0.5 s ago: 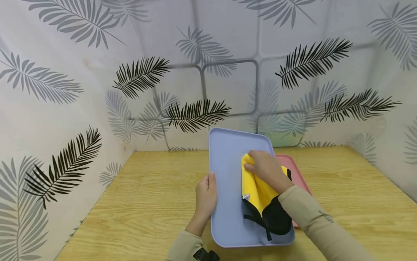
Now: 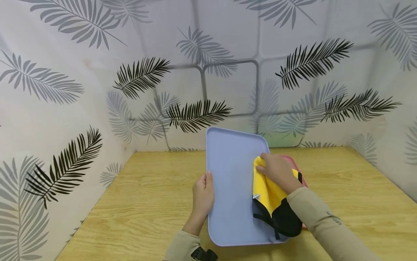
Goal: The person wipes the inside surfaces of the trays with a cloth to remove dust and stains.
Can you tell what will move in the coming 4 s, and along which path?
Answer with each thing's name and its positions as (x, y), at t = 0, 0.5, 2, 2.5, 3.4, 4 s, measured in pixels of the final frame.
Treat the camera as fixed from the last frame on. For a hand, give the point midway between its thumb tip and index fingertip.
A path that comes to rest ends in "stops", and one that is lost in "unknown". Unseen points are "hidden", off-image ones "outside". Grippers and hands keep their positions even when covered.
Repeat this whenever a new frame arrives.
yellow and black cloth: (276, 197) (282, 199) (256, 202) (244, 205) (244, 206) (260, 204)
right hand: (256, 161) (263, 163) (237, 162) (224, 165) (224, 166) (240, 164)

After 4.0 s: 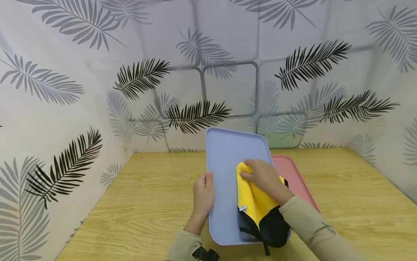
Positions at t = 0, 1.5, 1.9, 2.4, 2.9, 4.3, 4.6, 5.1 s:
blue tray: (244, 184) (239, 182) (240, 183) (243, 183) (247, 184) (238, 180) (237, 180) (234, 180)
yellow and black cloth: (261, 206) (270, 208) (263, 209) (251, 212) (242, 218) (271, 214) (278, 215) (283, 216)
right hand: (241, 166) (251, 168) (244, 168) (231, 171) (220, 178) (250, 174) (259, 175) (262, 175)

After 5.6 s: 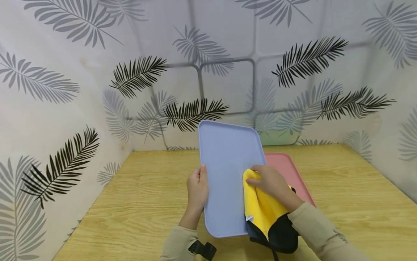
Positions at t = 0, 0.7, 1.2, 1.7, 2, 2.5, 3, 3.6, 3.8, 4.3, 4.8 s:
blue tray: (236, 178) (239, 177) (241, 177) (238, 177) (233, 176) (227, 175) (227, 175) (231, 175) (233, 175) (235, 174) (236, 173)
yellow and black cloth: (268, 212) (247, 219) (239, 223) (247, 219) (260, 216) (277, 213) (279, 213) (261, 216) (253, 219) (240, 223) (236, 225)
right hand: (246, 173) (223, 179) (213, 183) (224, 180) (237, 175) (254, 174) (256, 174) (238, 177) (230, 180) (216, 183) (209, 187)

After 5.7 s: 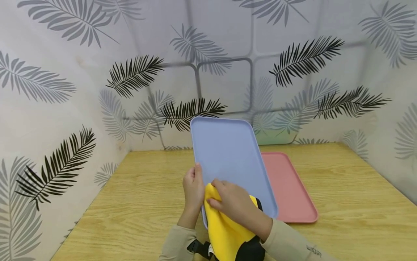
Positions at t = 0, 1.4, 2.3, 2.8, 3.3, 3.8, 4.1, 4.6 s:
blue tray: (233, 172) (220, 172) (218, 172) (212, 175) (192, 174) (185, 176) (183, 178) (185, 181)
yellow and black cloth: (234, 227) (273, 223) (274, 223) (273, 216) (274, 215) (276, 216) stops
left hand: (201, 167) (194, 164) (192, 165) (184, 165) (166, 165) (159, 162) (158, 167) (161, 170)
right hand: (211, 189) (250, 184) (251, 184) (255, 175) (257, 174) (258, 175) stops

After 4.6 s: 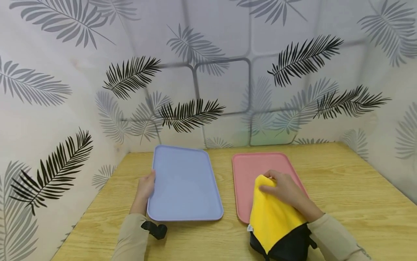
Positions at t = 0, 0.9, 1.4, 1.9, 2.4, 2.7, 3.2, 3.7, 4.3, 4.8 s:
blue tray: (184, 182) (190, 182) (193, 182) (195, 181) stops
left hand: (160, 171) (165, 172) (171, 171) (173, 172) (173, 174) (174, 175) (173, 176) (179, 169) (210, 161) (227, 167)

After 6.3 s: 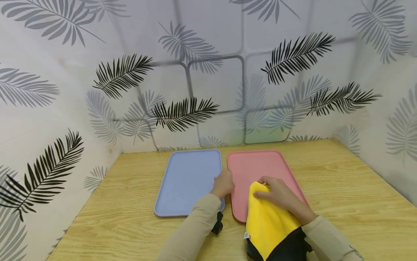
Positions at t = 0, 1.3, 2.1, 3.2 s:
yellow and black cloth: (274, 225) (272, 224) (268, 214) (254, 182)
right hand: (252, 185) (249, 184) (250, 173) (238, 146)

